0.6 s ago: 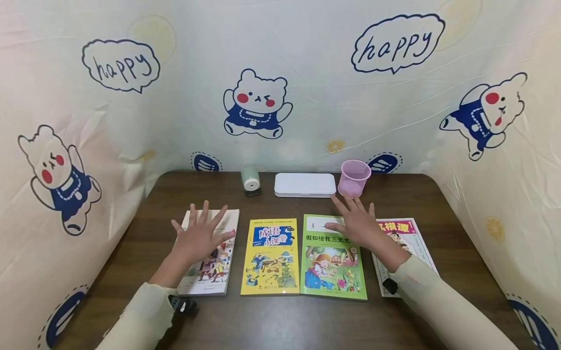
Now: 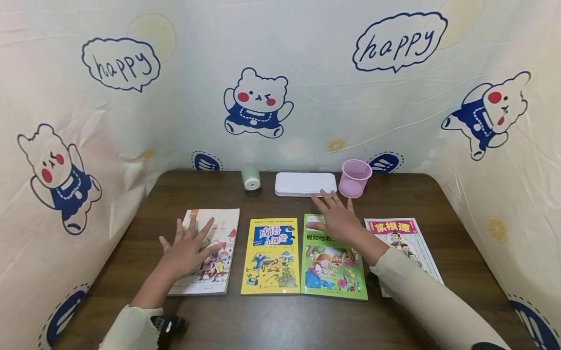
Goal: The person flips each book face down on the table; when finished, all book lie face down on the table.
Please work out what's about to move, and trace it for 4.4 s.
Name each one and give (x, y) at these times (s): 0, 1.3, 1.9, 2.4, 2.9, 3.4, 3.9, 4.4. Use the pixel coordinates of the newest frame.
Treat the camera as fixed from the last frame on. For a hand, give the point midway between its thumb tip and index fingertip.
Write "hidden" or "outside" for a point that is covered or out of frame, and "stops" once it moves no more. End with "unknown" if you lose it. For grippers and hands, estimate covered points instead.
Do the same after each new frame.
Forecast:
left hand: (208, 231) (170, 268) unknown
right hand: (301, 210) (261, 212) (239, 213) (227, 215) (225, 218) unknown

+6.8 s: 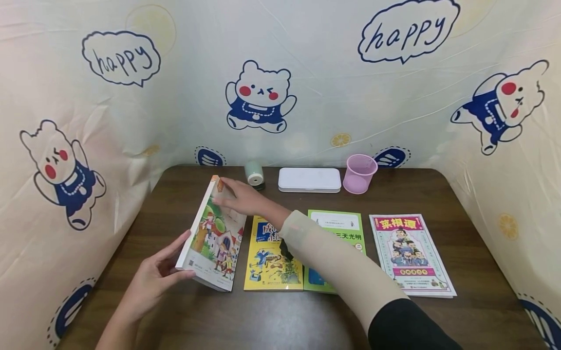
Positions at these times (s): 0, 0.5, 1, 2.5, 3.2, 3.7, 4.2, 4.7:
white textbook with colorful illustrated cover: (215, 232) (218, 231) (207, 233) (222, 236) (212, 242) stops
left hand: (184, 252) (189, 252) (184, 254) (215, 261) (219, 270) (220, 273) (222, 275) (223, 276)
right hand: (209, 187) (207, 182) (203, 183) (232, 195) (234, 205) (234, 209) stops

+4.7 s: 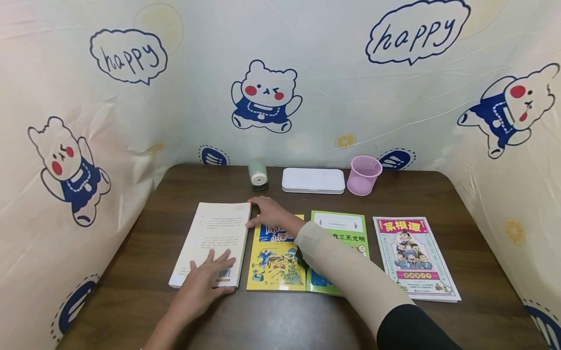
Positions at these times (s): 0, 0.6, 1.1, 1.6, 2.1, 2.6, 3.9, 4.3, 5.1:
right hand: (238, 212) (240, 214) (240, 214) (245, 215) (257, 216) (273, 217) (288, 223) stops

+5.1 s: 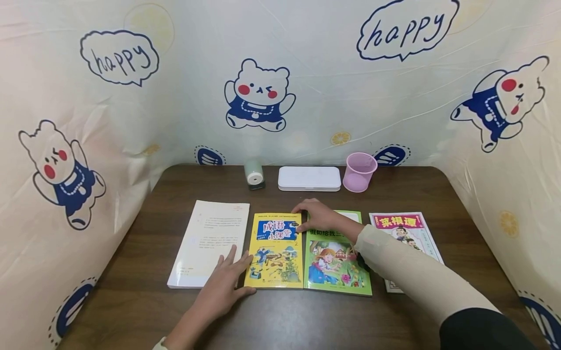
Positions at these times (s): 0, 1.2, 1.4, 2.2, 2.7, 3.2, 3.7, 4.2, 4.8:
yellow book: (275, 249) (277, 245) (277, 244) (276, 242) (274, 240) (273, 238) (273, 238) (273, 237) (265, 237)
left hand: (247, 274) (247, 263) (248, 260) (249, 253) (250, 252) (250, 250) (253, 251) (256, 253) (254, 257)
right hand: (286, 222) (286, 222) (286, 222) (286, 222) (284, 221) (274, 213) (267, 204) (264, 196) (261, 196)

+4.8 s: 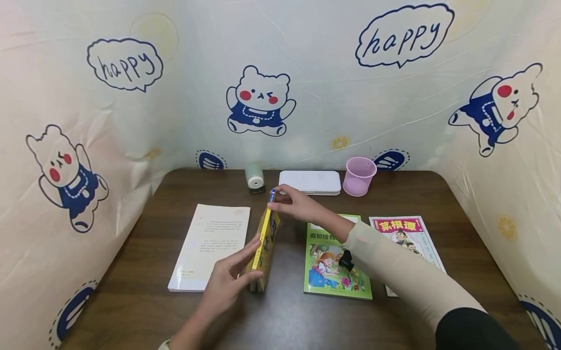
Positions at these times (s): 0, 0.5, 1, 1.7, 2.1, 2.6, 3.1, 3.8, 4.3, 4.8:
yellow book: (266, 239) (261, 241) (268, 242) (273, 245) (277, 247) (279, 250) (277, 248) stops
left hand: (254, 259) (257, 261) (265, 261) (270, 273) (269, 276) (266, 278) (264, 275) stops
right hand: (262, 199) (263, 203) (269, 204) (277, 210) (283, 213) (288, 218) stops

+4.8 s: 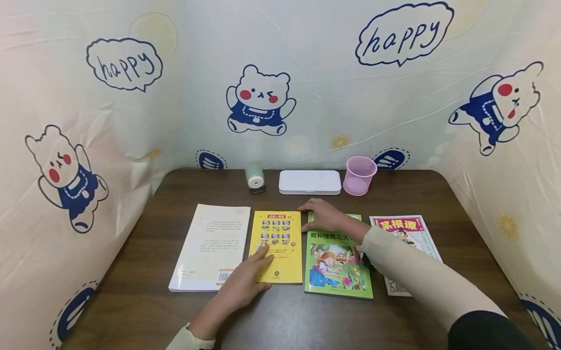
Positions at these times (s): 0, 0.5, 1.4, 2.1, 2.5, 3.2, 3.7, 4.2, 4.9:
right hand: (291, 220) (302, 220) (336, 221) (342, 223) stops

